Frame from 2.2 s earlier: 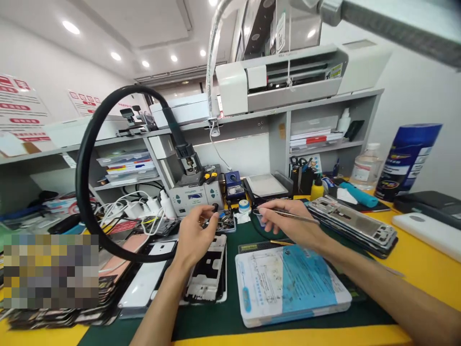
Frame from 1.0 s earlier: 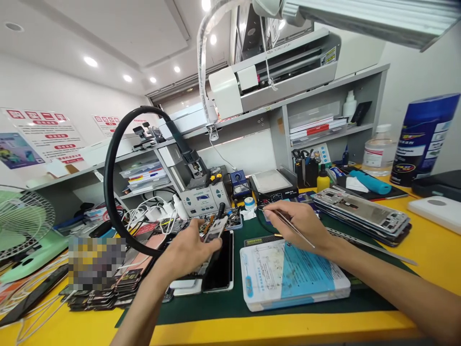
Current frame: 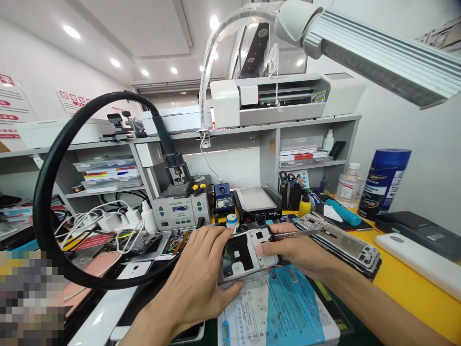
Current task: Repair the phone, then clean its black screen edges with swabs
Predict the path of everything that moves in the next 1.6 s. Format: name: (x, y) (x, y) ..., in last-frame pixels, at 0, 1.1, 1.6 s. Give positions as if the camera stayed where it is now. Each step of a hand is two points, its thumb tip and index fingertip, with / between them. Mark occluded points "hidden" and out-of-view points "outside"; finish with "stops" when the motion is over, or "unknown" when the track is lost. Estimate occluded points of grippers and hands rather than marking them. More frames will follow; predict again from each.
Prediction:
phone screen assembly with metal frame: (246, 254) (249, 230) (250, 250)
metal tweezers: (295, 234) (288, 243) (313, 255)
left hand: (239, 276)/(236, 230) (254, 254)/(233, 217) (240, 255)/(238, 239)
right hand: (256, 249)/(251, 242) (251, 237)/(251, 246) (265, 248)/(268, 256)

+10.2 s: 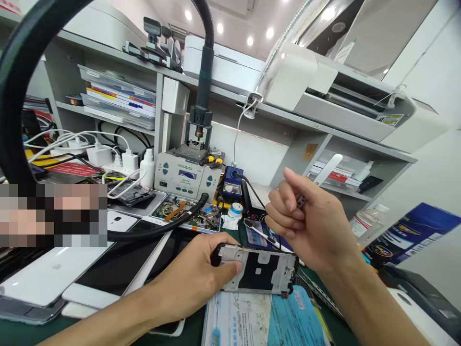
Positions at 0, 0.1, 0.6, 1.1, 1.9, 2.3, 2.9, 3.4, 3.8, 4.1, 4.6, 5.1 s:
phone screen assembly with metal frame: (257, 270) (261, 270) (286, 306) (264, 277) (261, 249) (261, 230) (258, 237) (256, 239) (255, 244) (257, 250) (272, 245) (269, 251)
metal tweezers: (317, 183) (328, 179) (314, 247) (310, 250) (311, 239) (311, 237) (307, 239) (298, 238) (296, 238) (297, 240) (300, 237) (302, 233)
left hand: (246, 263)/(249, 267) (242, 266)/(254, 268) (244, 296)/(254, 309) (215, 233)/(229, 209) (220, 229)/(225, 209) (253, 243)/(249, 246) (249, 238)/(246, 252) (247, 235)/(245, 253) (244, 230)/(241, 250) (240, 233)/(237, 250) (235, 240)/(233, 226) (255, 253)/(245, 256)
right hand: (280, 168)/(296, 208) (292, 168)/(307, 210) (300, 261)/(297, 276) (286, 279)/(314, 277) (283, 255)/(312, 265) (277, 240)/(299, 261) (276, 242)/(303, 269) (274, 243)/(299, 268) (275, 245)/(297, 268) (274, 248)/(294, 273) (298, 252)/(312, 276) (301, 273)/(313, 296)

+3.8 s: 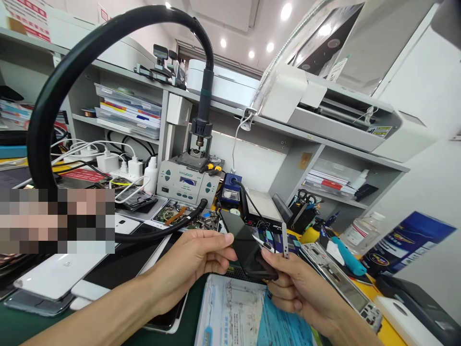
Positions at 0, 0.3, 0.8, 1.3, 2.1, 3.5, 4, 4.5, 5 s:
phone screen assembly with metal frame: (247, 247) (249, 253) (263, 249) (259, 253) (256, 255) (254, 258) (251, 257) (253, 257) (257, 249)
metal tweezers: (285, 242) (286, 244) (289, 241) (292, 238) (295, 233) (319, 242) (302, 235) (298, 233) (328, 257)
left hand: (236, 233)/(233, 252) (233, 236)/(230, 252) (229, 243)/(228, 230) (244, 254)/(236, 258) (233, 245)/(242, 255) (239, 252)/(241, 260) (232, 248)/(240, 255) (230, 245)/(236, 264) (239, 250)/(243, 249)
right hand: (264, 248)/(287, 271) (264, 251)/(283, 275) (285, 255)/(300, 279) (288, 275)/(299, 297) (281, 241)/(297, 261) (288, 244)/(301, 264) (280, 240)/(295, 257) (279, 241)/(299, 263) (290, 246)/(295, 264)

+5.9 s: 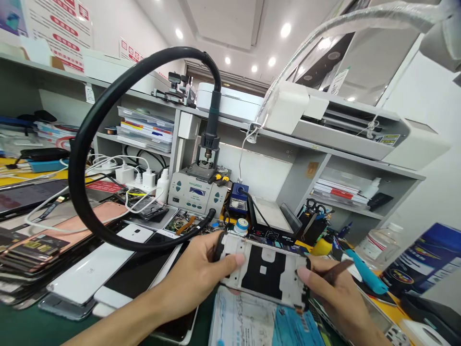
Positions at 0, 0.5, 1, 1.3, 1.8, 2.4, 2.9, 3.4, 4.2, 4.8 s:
phone screen assembly with metal frame: (263, 271) (266, 265) (265, 265) (265, 265) (264, 264) (262, 261) (258, 249) (257, 247) (257, 285) (263, 309)
metal tweezers: (336, 271) (299, 251) (297, 252) (296, 252) (297, 252) (297, 253) (306, 264) (304, 282) (314, 288) (316, 250)
left hand: (250, 255)/(248, 257) (245, 264)/(249, 251) (251, 265)/(250, 252) (251, 263)/(245, 251) (249, 256)/(246, 251) (247, 251)/(247, 249) (242, 246)/(242, 257) (240, 242)/(239, 254) (228, 242)/(233, 256) (250, 291)/(249, 297)
right hand: (297, 265)/(309, 289) (291, 272)/(305, 283) (289, 273)/(296, 282) (289, 273)/(301, 285) (289, 273)/(309, 290) (287, 274)/(307, 288) (282, 269)/(297, 293) (271, 285)/(263, 290) (291, 304)/(285, 308) (302, 255)/(316, 281)

